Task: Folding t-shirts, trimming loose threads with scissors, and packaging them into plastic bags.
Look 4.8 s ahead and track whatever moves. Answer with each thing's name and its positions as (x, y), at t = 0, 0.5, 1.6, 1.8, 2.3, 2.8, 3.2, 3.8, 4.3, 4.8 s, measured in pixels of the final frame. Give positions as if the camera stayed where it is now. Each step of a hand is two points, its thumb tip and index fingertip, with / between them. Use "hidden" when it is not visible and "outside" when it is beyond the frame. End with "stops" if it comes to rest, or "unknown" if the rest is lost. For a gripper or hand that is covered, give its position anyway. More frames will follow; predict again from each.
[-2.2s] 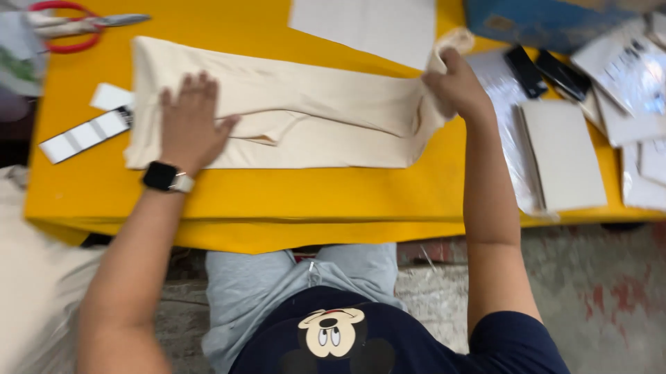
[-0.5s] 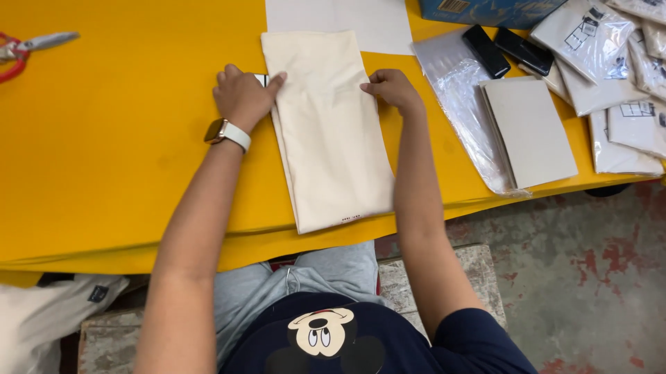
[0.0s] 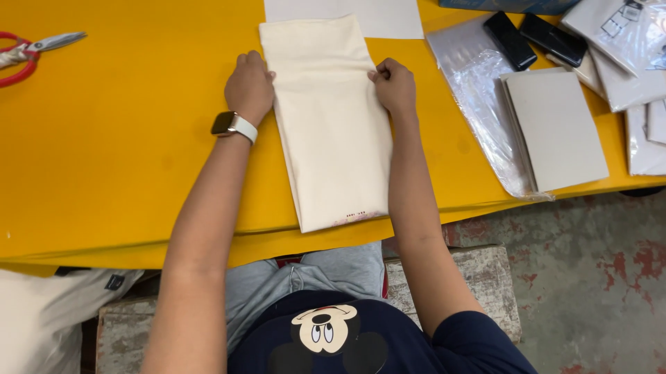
cream t-shirt with tags: (328, 125) (327, 125) (329, 124) (334, 69) (344, 116) (338, 125) (335, 115) (314, 104) (311, 107) (316, 96)
left hand: (270, 72)/(259, 69) (255, 209)/(254, 217) (276, 71)/(261, 69) (262, 2)/outside (312, 170)/(296, 162) (328, 175)/(332, 158) (332, 147)/(329, 143) (299, 156)/(304, 162) (345, 177)/(352, 157) (352, 141)/(348, 146)
right hand: (372, 74)/(377, 76) (371, 73)/(376, 77) (372, 67)/(385, 65) (404, 28)/(418, 16) (413, 156)/(422, 150) (365, 207)/(357, 195) (321, 176)/(327, 169) (291, 163)/(302, 155) (363, 133)/(363, 118) (368, 146)/(384, 118)

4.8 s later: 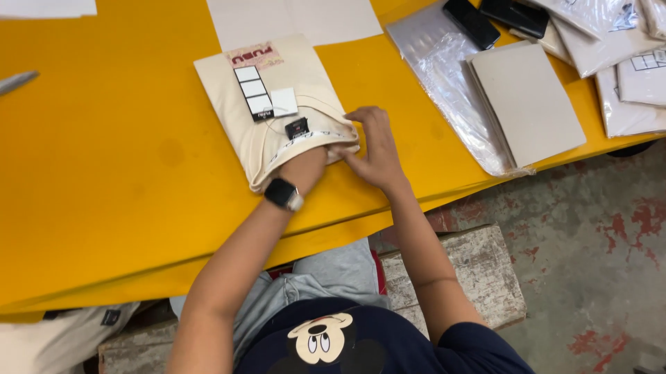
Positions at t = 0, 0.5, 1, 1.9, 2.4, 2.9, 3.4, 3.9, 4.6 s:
cream t-shirt with tags: (278, 107) (274, 102) (275, 105) (276, 113) (279, 120) (278, 117) (313, 132) (362, 146) (335, 150)
white paper sheet: (295, 17) (295, 17) (295, 17) (295, 17) (295, 17) (295, 17) (295, 17) outside (192, 158)
left hand: (323, 146)/(321, 151) (338, 146)/(335, 144) (343, 126)/(340, 123) (256, 198)/(259, 196) (262, 205)/(252, 186) (274, 195)/(295, 158) (337, 200)/(347, 184) (309, 40)/(302, 11) (202, 228)/(212, 200)
right hand: (336, 150)/(347, 121) (359, 142)/(360, 136) (358, 150)/(357, 147) (262, 168)/(248, 165) (357, 165)/(372, 141) (358, 175)/(350, 165) (347, 157)/(349, 147) (396, 159)/(398, 144) (380, 160)/(372, 135)

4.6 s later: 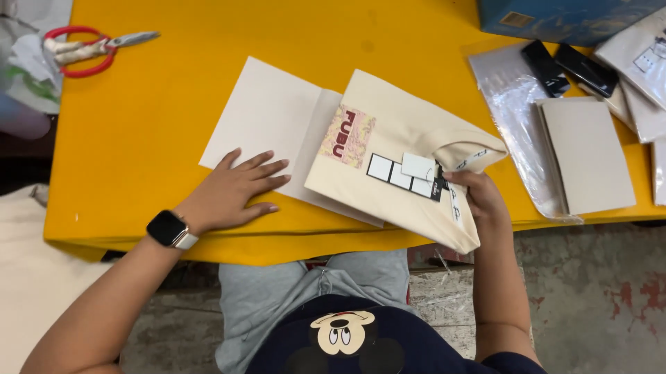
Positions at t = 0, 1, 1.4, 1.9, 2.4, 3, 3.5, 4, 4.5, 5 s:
cream t-shirt with tags: (401, 161) (367, 162) (363, 165) (365, 167) (380, 184) (402, 192) (376, 182) (369, 184) (375, 186) (375, 186)
white paper sheet: (291, 140) (280, 133) (274, 130) (271, 126) (336, 145) (342, 164) (356, 128) (371, 133) (376, 136) (376, 136)
left hand: (280, 207)/(289, 183) (253, 163)/(255, 144) (242, 140)/(202, 111) (221, 129)/(212, 125) (364, 168)/(364, 166) (389, 193)/(390, 193) (371, 173)/(372, 173) (358, 173)/(361, 171) (386, 137)/(374, 105) (373, 125)/(365, 104)
right hand: (445, 180)/(439, 155) (426, 165)/(466, 134) (386, 164)/(385, 165) (370, 169)/(381, 173) (386, 185)/(400, 170) (360, 173)/(365, 155) (437, 195)/(439, 195) (377, 179)/(397, 140) (409, 134)/(410, 114) (385, 121)/(392, 97)

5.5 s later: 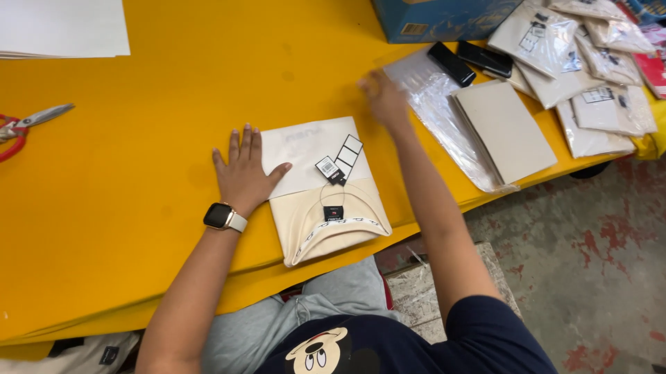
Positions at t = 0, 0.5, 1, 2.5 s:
clear plastic bag: (437, 114) (425, 103) (315, 45) (248, 48)
left hand: (288, 162)/(257, 133) (284, 158)/(253, 129) (281, 72)/(238, 57) (260, 75)/(264, 66)
right hand: (361, 82)/(370, 72) (396, 70)/(402, 74) (247, 13)/(256, 19) (289, 100)/(295, 69)

